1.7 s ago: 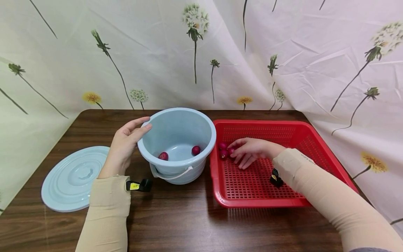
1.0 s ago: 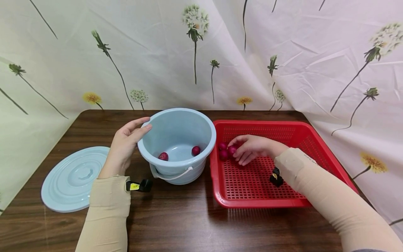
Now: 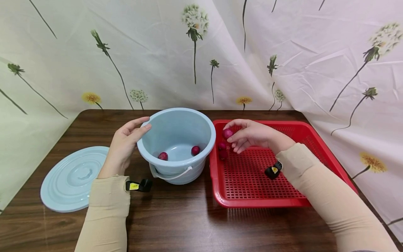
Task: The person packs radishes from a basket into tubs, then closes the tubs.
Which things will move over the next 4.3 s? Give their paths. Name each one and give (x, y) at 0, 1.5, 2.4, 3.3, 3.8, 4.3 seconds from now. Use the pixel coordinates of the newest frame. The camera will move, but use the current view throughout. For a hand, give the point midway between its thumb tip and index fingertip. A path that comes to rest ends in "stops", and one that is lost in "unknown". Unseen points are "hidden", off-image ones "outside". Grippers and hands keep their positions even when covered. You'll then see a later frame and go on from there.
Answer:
red radish: (228, 133) (203, 123) hidden hidden hidden hidden
right hand: (218, 135) (195, 123) (198, 124) (218, 127) (223, 136) (224, 143)

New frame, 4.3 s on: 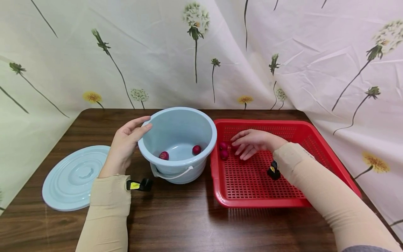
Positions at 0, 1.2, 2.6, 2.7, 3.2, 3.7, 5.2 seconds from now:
red radish: (235, 148) (233, 149) (218, 122) (217, 121) (210, 120) (201, 122) (177, 158)
right hand: (225, 143) (223, 152) (209, 120) (207, 120) (201, 119) (191, 122) (207, 122)

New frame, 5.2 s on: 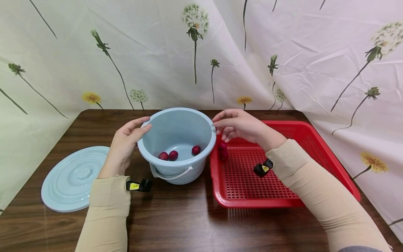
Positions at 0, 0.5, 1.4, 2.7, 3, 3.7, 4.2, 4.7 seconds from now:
red radish: (224, 154) (224, 154) (224, 154) (225, 145) (225, 141) (224, 126) (219, 119) (208, 119)
right hand: (206, 123) (213, 132) (214, 147) (215, 148) (215, 142) (215, 126) (210, 119) (200, 120)

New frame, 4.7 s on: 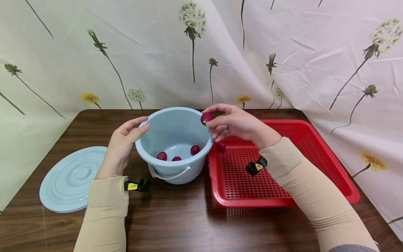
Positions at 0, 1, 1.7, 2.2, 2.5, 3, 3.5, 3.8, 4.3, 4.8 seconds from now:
red radish: (207, 118) (197, 127) (186, 154) stops
right hand: (198, 119) (188, 128) (189, 126) (201, 119) (206, 122) (212, 133) (212, 141) (212, 143) (212, 145) (212, 147)

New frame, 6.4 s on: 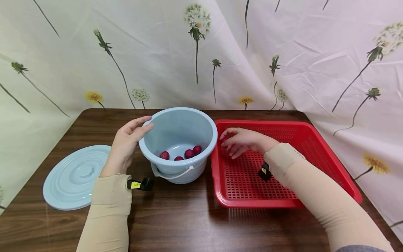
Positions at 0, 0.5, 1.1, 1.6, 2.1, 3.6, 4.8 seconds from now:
red radish: (225, 139) (223, 125) (214, 115) (202, 120) hidden hidden hidden
right hand: (214, 142) (214, 125) (204, 113) (192, 119) (192, 120) (146, 155) (123, 166)

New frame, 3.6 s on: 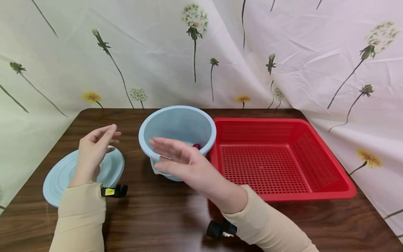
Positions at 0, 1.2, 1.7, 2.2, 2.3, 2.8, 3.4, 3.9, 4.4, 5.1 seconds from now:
light blue bucket lid: (83, 174) (83, 174) (94, 169) (102, 169) (102, 168) (100, 167) (102, 155) (102, 144) (101, 134) (139, 124)
right hand: (146, 152) (123, 164) (121, 162) (120, 163) (120, 163) (114, 163) (109, 162) (102, 169) (104, 167) (159, 136)

